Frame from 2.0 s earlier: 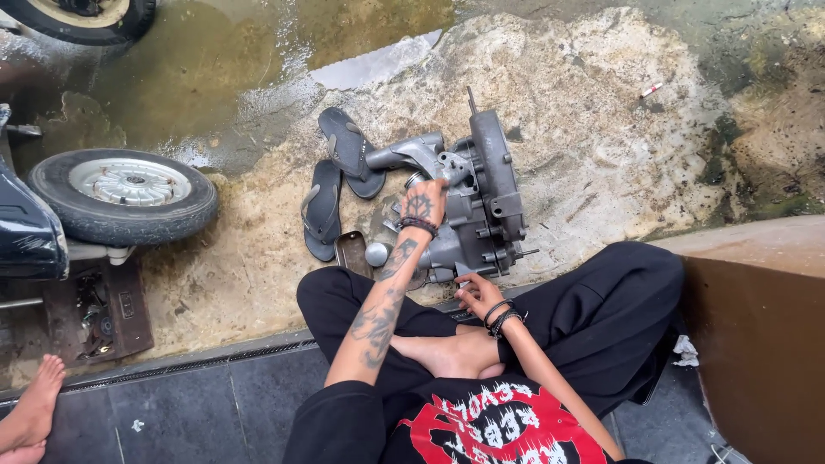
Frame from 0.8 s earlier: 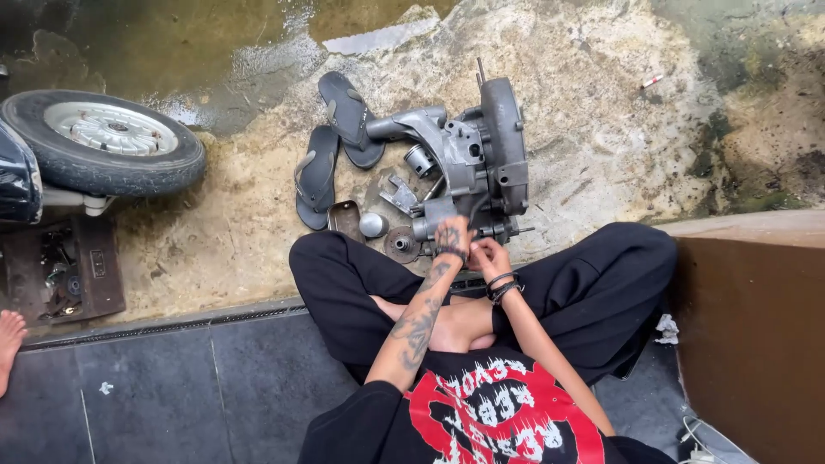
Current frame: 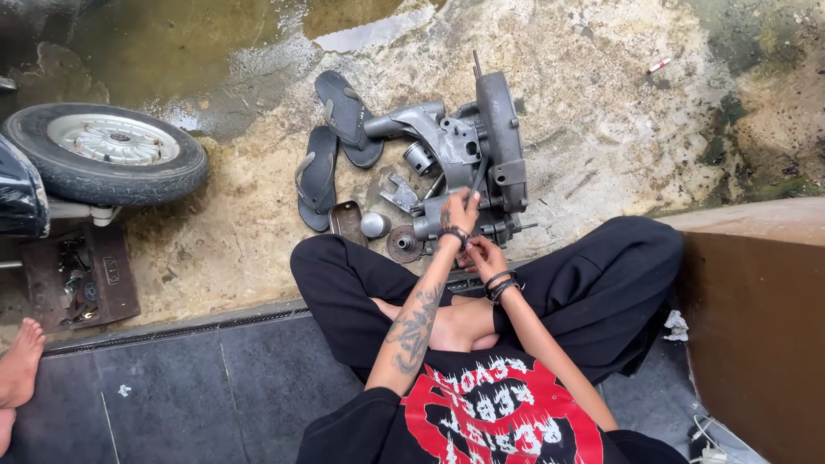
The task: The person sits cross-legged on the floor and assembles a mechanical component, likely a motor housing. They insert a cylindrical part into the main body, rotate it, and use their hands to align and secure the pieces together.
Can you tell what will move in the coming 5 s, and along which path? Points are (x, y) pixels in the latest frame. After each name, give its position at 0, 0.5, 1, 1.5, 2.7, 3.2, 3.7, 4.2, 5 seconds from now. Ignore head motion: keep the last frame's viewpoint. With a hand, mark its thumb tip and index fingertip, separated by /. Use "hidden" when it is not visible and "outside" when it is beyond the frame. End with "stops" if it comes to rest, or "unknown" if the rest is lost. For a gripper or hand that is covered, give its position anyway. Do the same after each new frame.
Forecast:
black long-handled brush: (477, 182) (480, 214) (481, 199) (486, 204) (491, 192) (482, 237) (610, 158) (567, 159) (560, 98)
left hand: (476, 190)/(480, 200) (470, 219)/(466, 210) (457, 245)/(458, 240) (460, 249)/(462, 241) (460, 252)/(463, 244) (461, 252)/(463, 244) (462, 252)/(465, 243) (446, 192)/(448, 180) (446, 149)/(449, 141)
right hand: (467, 243)/(462, 244) (480, 239)/(469, 246) (478, 219)/(471, 230) (482, 219)/(476, 228) (492, 205)/(484, 224) (484, 249)/(477, 265) (584, 171)/(563, 179) (552, 177)/(543, 175) (545, 114)/(532, 115)

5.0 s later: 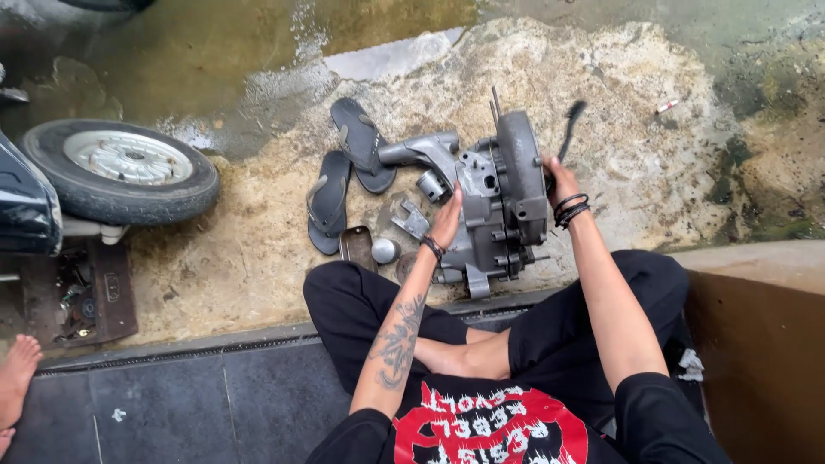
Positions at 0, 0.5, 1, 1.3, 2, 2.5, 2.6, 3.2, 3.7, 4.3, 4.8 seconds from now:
black long-handled brush: (566, 142) (535, 142) (583, 145) (493, 282) (485, 270) (494, 262) (489, 235) (498, 222) (493, 231) (492, 294) (488, 254)
left hand: (459, 189)/(460, 180) (478, 204)/(467, 186) (456, 220)/(453, 206) (475, 288)/(482, 280) (492, 293)/(485, 274) (485, 288)/(486, 278) (484, 287)/(485, 277) (483, 287)/(486, 278) stops
right hand: (552, 156)/(538, 155) (533, 157)/(521, 169) (564, 170)/(560, 168) (502, 295)/(507, 281) (481, 286)/(479, 262) (495, 280)/(493, 261) (489, 258)/(486, 234) (502, 234)/(507, 239) (496, 248)/(505, 258) (482, 277)/(493, 280) (496, 271)/(505, 282)

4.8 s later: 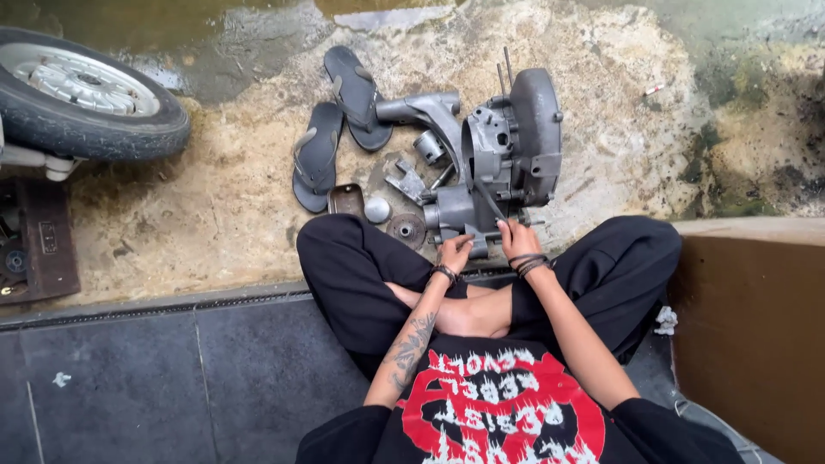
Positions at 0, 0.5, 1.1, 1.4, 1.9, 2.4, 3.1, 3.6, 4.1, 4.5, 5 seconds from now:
black long-handled brush: (492, 206) (492, 252) (412, 197) (441, 210) (453, 217) (442, 220) (420, 210) (421, 204) (444, 213) (462, 216) (469, 223)
left hand: (474, 242)/(476, 235) (473, 242)/(471, 235) (417, 215)/(409, 195) (441, 230)/(441, 203) (452, 233)/(452, 211) (440, 235)/(438, 220) (424, 225)/(419, 209) (430, 222)/(423, 217) (449, 226)/(442, 211) (464, 237)/(467, 227) (449, 227)/(455, 219)
right hand: (500, 222)/(506, 234) (492, 236)/(500, 246) (456, 256)/(454, 234) (456, 261)/(456, 243) (458, 259)/(458, 246) (460, 259)/(457, 248) (462, 257)/(461, 250) (461, 255)/(459, 246) (462, 238)/(457, 222) (473, 242)/(463, 217) (475, 242)/(468, 226)

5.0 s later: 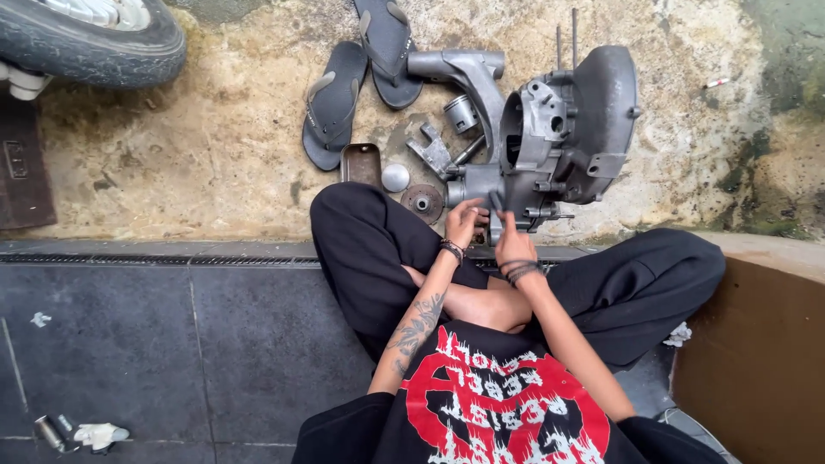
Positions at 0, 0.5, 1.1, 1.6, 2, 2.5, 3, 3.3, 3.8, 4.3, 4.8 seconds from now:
black long-handled brush: (499, 209) (498, 223) (496, 207) (497, 210) (484, 178) (490, 190) (480, 170) (464, 205) (474, 192) (469, 160) (480, 203)
left hand: (474, 208)/(482, 199) (470, 208)/(480, 198) (471, 210)/(481, 200) (497, 218)/(493, 208) (487, 188)/(489, 183) (486, 191)/(488, 186) (485, 181)/(483, 175) (459, 218)/(465, 201) (470, 193)/(474, 186) (467, 170)/(469, 163) (473, 205)/(474, 201)
right hand: (503, 230)/(498, 212) (506, 245)/(500, 226) (501, 238)/(496, 212) (492, 242)/(497, 205) (510, 244)/(521, 210) (501, 244)/(504, 218) (498, 245)/(499, 224) (497, 244)/(497, 228) stops

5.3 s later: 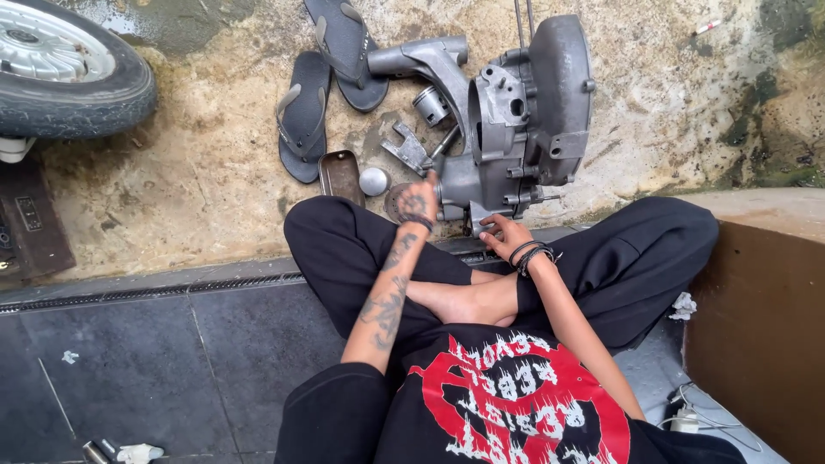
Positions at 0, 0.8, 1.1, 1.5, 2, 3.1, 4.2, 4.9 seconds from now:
black long-handled brush: (436, 170) (472, 199) (472, 186) (466, 193) (434, 172) (434, 158) (429, 174) (452, 189)
left hand: (433, 195)/(438, 176) (481, 205)/(479, 184) (431, 186)/(423, 177) (417, 178)/(422, 179) (411, 174)/(428, 185) (405, 173)/(423, 201) (456, 226)/(460, 226) (464, 230)/(463, 225)
right hand: (483, 235)/(481, 224) (489, 228)/(488, 197) (485, 209)/(476, 192) (485, 216)/(475, 201) (445, 183)/(446, 185) (449, 159)/(451, 161) (443, 177)/(446, 179) (472, 193)/(465, 187)

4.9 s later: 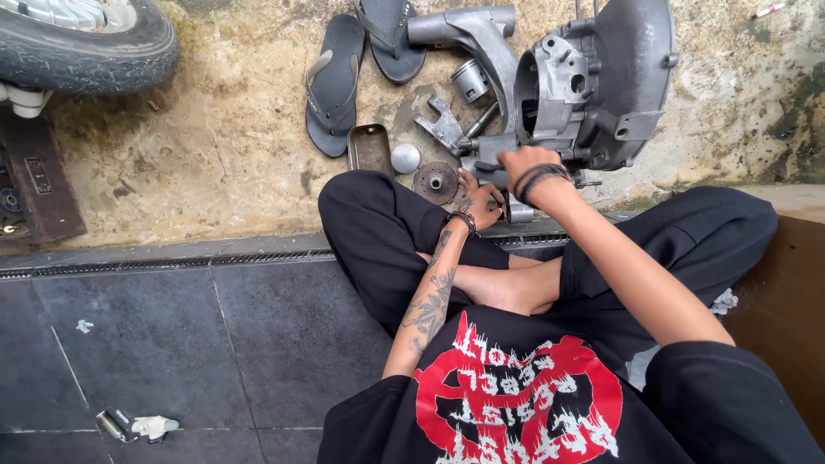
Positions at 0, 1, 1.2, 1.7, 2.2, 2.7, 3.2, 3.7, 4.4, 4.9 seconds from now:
black long-handled brush: (491, 165) (506, 175) (486, 186) (479, 179) (485, 189) (471, 189) (479, 193) (487, 198) hidden hidden
left hand: (500, 208)/(498, 202) (458, 172)/(446, 161) (451, 167)/(444, 159) (449, 165)/(442, 159) (453, 160)/(446, 153) (455, 161)/(449, 152) (463, 167)/(455, 154) stops
right hand: (513, 170)/(504, 163) (526, 198)/(513, 185) (504, 208)/(493, 190) (498, 205)/(485, 183) (507, 194)/(490, 185) (492, 191)/(481, 184) (482, 191)/(478, 192) (505, 211)/(493, 197) (496, 189)/(501, 186) (511, 194)/(516, 191)

